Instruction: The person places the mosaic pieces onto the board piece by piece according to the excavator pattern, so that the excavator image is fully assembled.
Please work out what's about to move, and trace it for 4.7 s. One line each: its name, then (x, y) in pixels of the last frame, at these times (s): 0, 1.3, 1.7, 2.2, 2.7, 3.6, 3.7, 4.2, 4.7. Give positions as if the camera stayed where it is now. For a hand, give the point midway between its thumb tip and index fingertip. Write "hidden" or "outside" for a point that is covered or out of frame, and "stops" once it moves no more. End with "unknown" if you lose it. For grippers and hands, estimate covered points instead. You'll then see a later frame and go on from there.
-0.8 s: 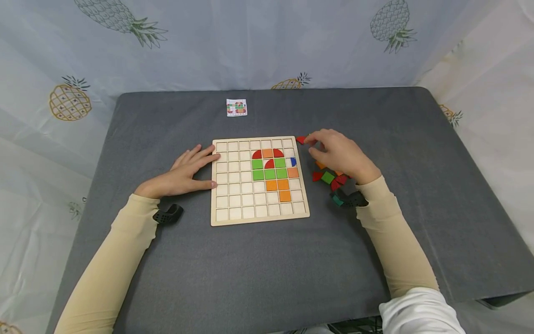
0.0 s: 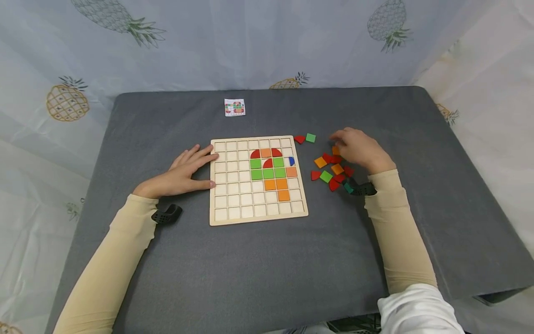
orange square tile: (335, 150) (308, 155) (282, 178) (272, 192) stops
right hand: (336, 142) (308, 157) (282, 181) (269, 198) (269, 199) (269, 202) (270, 201) (286, 192) (306, 167)

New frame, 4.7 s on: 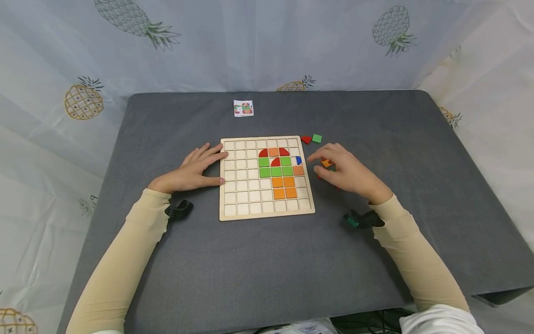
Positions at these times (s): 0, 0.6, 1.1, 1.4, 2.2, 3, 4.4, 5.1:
red quarter-circle tile: (339, 161) (339, 161) (339, 161) (339, 159) (336, 158) (304, 173) (299, 181) (300, 182)
right hand: (313, 166) (337, 155) (337, 159) (339, 161) (334, 157) (300, 177) (297, 182) (309, 167)

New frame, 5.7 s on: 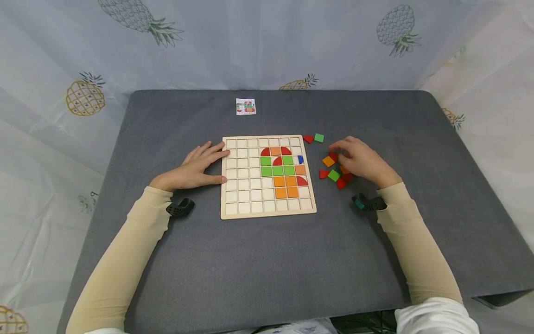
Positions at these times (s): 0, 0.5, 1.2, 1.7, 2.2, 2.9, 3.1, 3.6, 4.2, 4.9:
red quarter-circle tile: (334, 156) (339, 157) (346, 155) (341, 153) (317, 176) (303, 192) stops
right hand: (336, 153) (339, 159) (346, 158) (340, 151) (316, 177) (307, 191) (308, 192) (309, 193) (312, 185) (329, 137)

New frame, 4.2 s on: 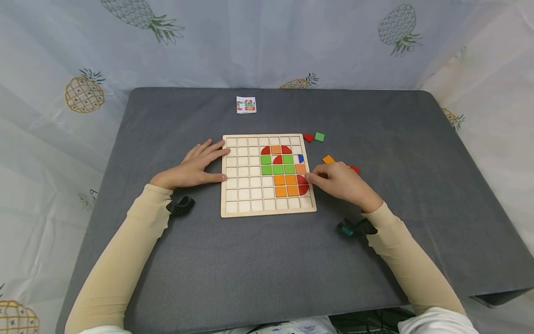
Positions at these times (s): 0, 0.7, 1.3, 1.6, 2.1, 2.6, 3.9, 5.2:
red quarter-circle tile: (309, 137) (309, 137) (309, 137) (309, 137) (309, 137) (309, 137) (295, 141) (268, 179)
right hand: (312, 184) (330, 137) (322, 135) (320, 138) (320, 138) (317, 136) (294, 143) (265, 183)

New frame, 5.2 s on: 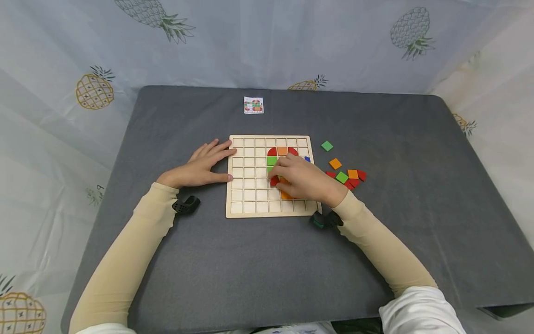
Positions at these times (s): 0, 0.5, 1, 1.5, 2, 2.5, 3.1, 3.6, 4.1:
red quarter-circle tile: (330, 174) (330, 174) (330, 174) (330, 174) (330, 174) (330, 174) (330, 174) (328, 175) (320, 158)
right hand: (272, 184) (273, 186) (270, 187) (270, 186) (270, 187) (273, 181) (320, 147) (329, 162) (322, 154)

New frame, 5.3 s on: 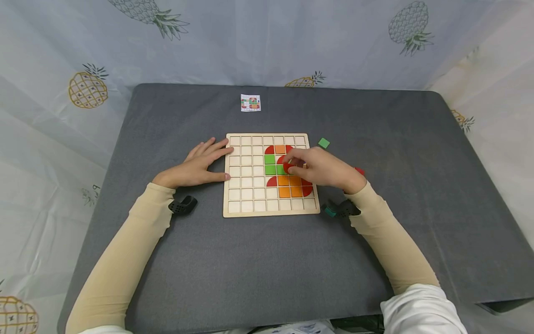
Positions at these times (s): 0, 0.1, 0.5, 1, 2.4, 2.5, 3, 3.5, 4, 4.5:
red quarter-circle tile: (287, 167) (284, 173) (274, 181) (272, 192) stops
right hand: (287, 169) (282, 173) (273, 185) (268, 192) (298, 152) (307, 144) (327, 136) (323, 142) (325, 145) (334, 163)

